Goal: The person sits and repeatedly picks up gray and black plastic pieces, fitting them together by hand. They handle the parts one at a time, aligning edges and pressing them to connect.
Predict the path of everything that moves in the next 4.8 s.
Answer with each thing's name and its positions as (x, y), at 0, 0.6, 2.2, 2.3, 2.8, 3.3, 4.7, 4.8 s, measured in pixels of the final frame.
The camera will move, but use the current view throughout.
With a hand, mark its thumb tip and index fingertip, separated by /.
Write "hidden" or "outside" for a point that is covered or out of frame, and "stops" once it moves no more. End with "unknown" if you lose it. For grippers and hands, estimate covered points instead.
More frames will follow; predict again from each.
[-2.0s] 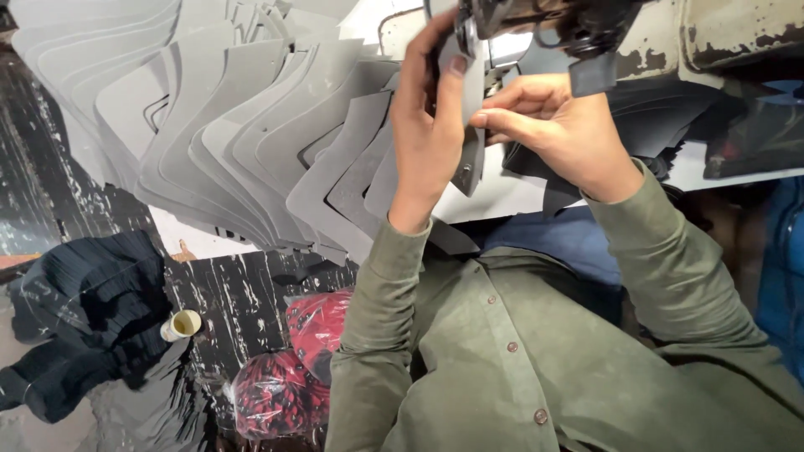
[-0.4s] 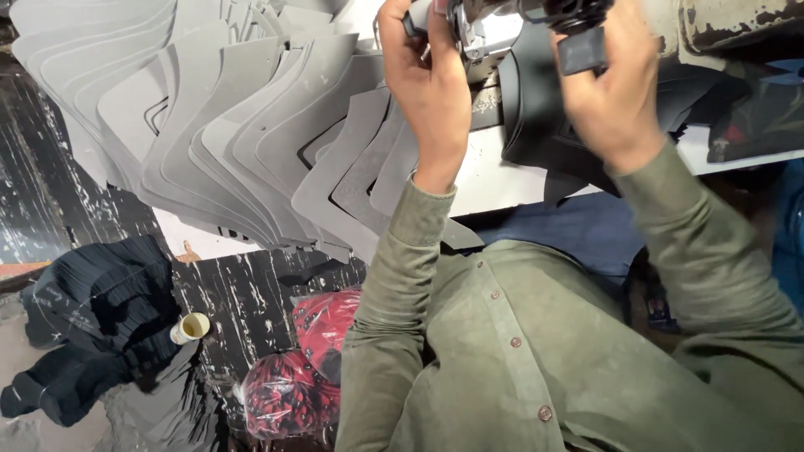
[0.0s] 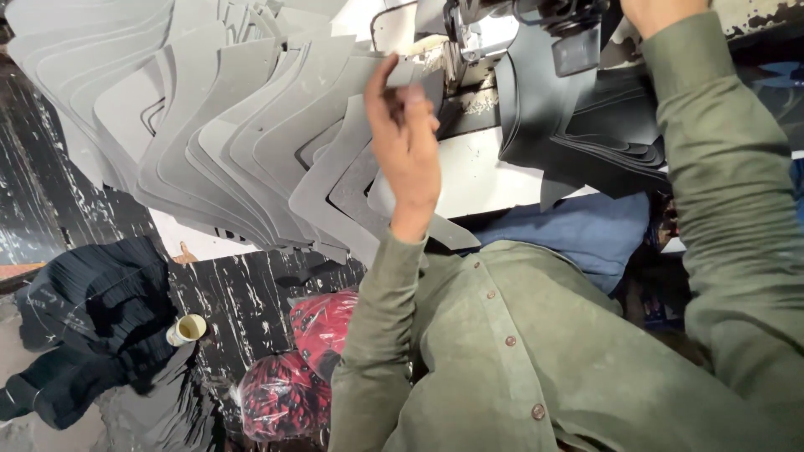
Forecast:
gray curved piece: (314, 191) (314, 191) (332, 186) (333, 183) (196, 194) (401, 180) (441, 126) (440, 122)
black curved piece: hidden (529, 98) hidden (534, 116) (549, 98) hidden hidden hidden
left hand: (415, 96)/(390, 60) (363, 182)/(345, 167) (325, 195)/(293, 172) (325, 198)/(290, 171) (207, 206)/(190, 190) (409, 186)/(408, 175) (443, 67)/(441, 47) (437, 55)/(434, 33)

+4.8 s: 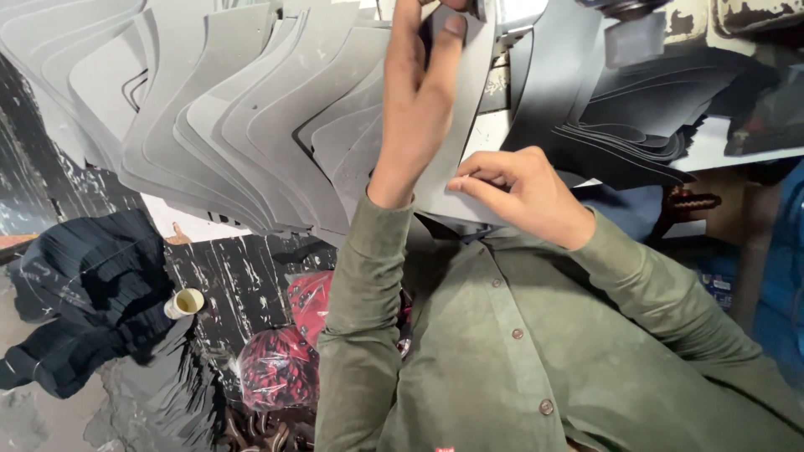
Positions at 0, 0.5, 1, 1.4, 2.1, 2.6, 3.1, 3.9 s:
gray curved piece: (462, 119) (470, 128) (488, 93) (504, 51) (488, 81) (477, 63) (489, 32) hidden
black curved piece: hidden (436, 188) (539, 140) (451, 82) (448, 54) (437, 88) (450, 33) hidden
black curved piece: (555, 82) (555, 82) hidden hidden hidden hidden hidden (580, 96)
left hand: (458, 27)/outside (470, 26)/(465, 5) (495, 120)/(473, 75) (484, 60)/(460, 17) (466, 35)/outside (464, 82)/(458, 37) (480, 34)/(473, 1) (411, 171)/(391, 161)
right hand: (460, 185)/(461, 185) (494, 160)/(489, 149) (531, 88)/(534, 77) (568, 33)/(598, 19) (508, 90)/(501, 90) (507, 85)/(500, 85) (515, 48)/(506, 50) (593, 105)/(610, 99)

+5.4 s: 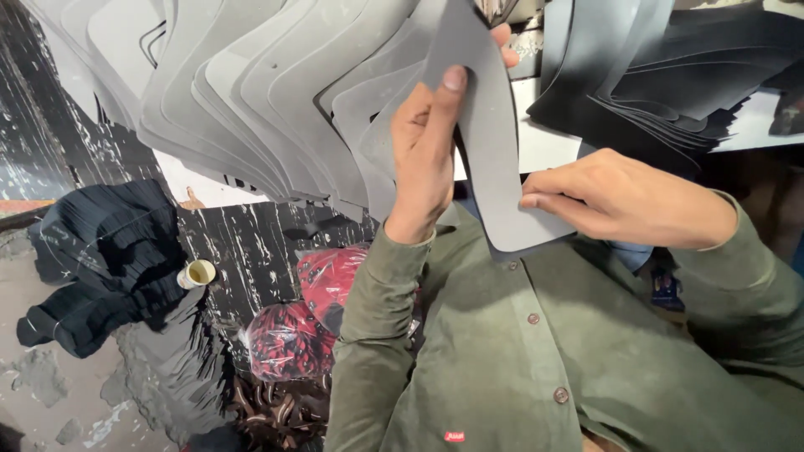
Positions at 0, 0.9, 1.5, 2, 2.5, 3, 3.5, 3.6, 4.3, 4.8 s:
gray curved piece: (490, 144) (488, 87) (506, 78) (540, 10) (522, 27) (498, 25) outside outside hidden hidden
black curved piece: (502, 257) (490, 182) (481, 127) (477, 33) (513, 114) (456, 45) outside hidden hidden hidden
gray curved piece: (352, 116) (352, 116) (352, 116) (352, 116) (352, 116) (352, 116) (352, 116) (352, 116) (357, 121) (455, 91)
black curved piece: (597, 63) (597, 63) hidden hidden hidden hidden hidden hidden (625, 68) (469, 155)
left hand: (452, 74)/(491, 54) outside (519, 91)/(500, 44) (515, 11)/outside outside (490, 37)/outside outside outside (386, 147)/(366, 137) (445, 133)/(447, 114)
right hand: (530, 206)/(528, 203) (494, 146)/(488, 142) (549, 74)/(546, 67) outside (544, 46)/(536, 44) (531, 45)/(523, 46) outside (578, 21)/(576, 15) (629, 76)/(638, 67) (482, 141)/(471, 132)

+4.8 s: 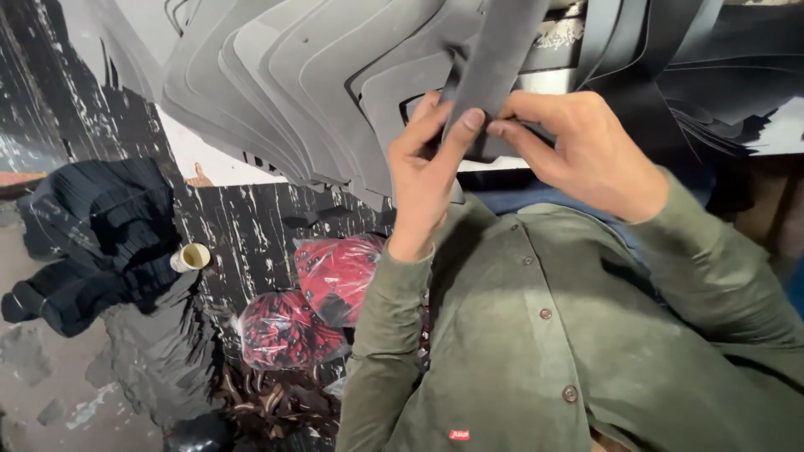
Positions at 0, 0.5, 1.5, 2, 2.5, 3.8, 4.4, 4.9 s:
gray curved piece: (490, 75) (537, 133) (518, 77) (534, 74) (563, 21) (560, 4) outside hidden
black curved piece: (492, 146) (566, 79) (505, 122) (478, 141) (586, 100) (497, 14) outside hidden
left hand: (471, 121)/(473, 101) (521, 47)/(563, 29) outside outside (554, 66)/(536, 6) (533, 0)/outside outside (482, 19)/outside
right hand: (510, 131)/(497, 121) (563, 200)/(545, 199) (498, 152)/(501, 153) (545, 122)/(539, 114) (597, 42)/(594, 35) (572, 33)/(563, 32) (609, 1)/(595, 2) (668, 99)/(682, 95)

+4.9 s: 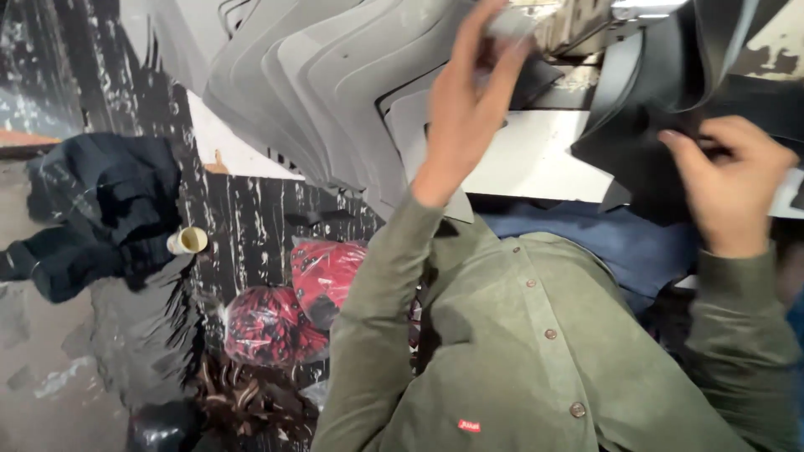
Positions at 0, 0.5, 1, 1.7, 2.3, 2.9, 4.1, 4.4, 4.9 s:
gray curved piece: (404, 119) (437, 122) (528, 87) (563, 104) (544, 107) (574, 74) (570, 60) (570, 44) (584, 13)
black curved piece: (672, 107) (622, 109) (491, 97) (589, 88) (590, 111) (591, 137) (530, 38) (575, 86) (535, 6)
left hand: (515, 53)/(500, 24) (428, 130)/(416, 100) (501, 141)/(503, 127) (564, 69)/(571, 24) (557, 9)/outside (567, 115)/(555, 63) (553, 31)/outside (558, 59)/(559, 14) outside
right hand: (677, 146)/(691, 144) (618, 138)/(615, 137) (530, 143)/(525, 134) (517, 190)/(508, 188) (537, 160)/(531, 157) (611, 79)/(613, 74) (592, 66)/(584, 67) (596, 57)/(590, 56) (621, 44)/(609, 47)

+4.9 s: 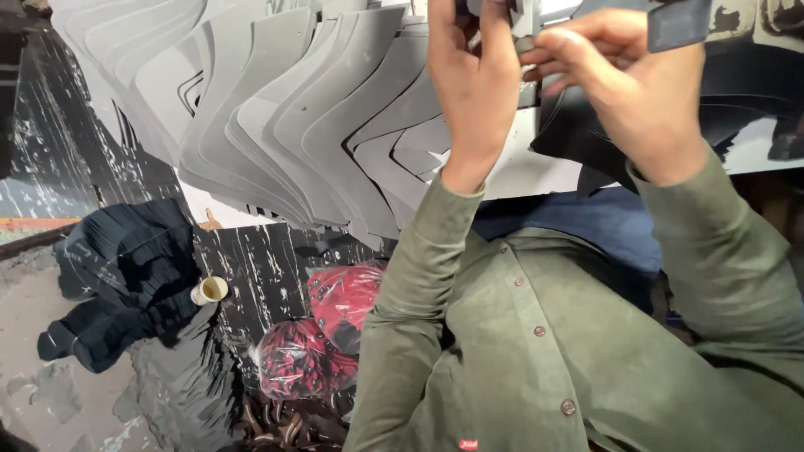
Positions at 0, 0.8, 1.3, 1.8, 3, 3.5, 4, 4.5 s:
gray curved piece: hidden (314, 111) (465, 97) (503, 133) (505, 93) (540, 44) (519, 51) (491, 58)
black curved piece: hidden (584, 94) (424, 105) (531, 82) (481, 147) (484, 67) (509, 131) (459, 62)
left hand: outside (324, 137)/(303, 130) (447, 144)/(449, 127) (486, 71)/(498, 16) (514, 119)/(491, 68) (513, 50)/(491, 13) outside (488, 67)/(479, 19)
right hand: (554, 40)/(544, 44) (595, 118)/(599, 117) (485, 145)/(480, 138) (516, 204)/(505, 200) (544, 100)/(537, 97) (600, 23)/(605, 13) (538, 67)/(530, 68) (524, 56)/(519, 58)

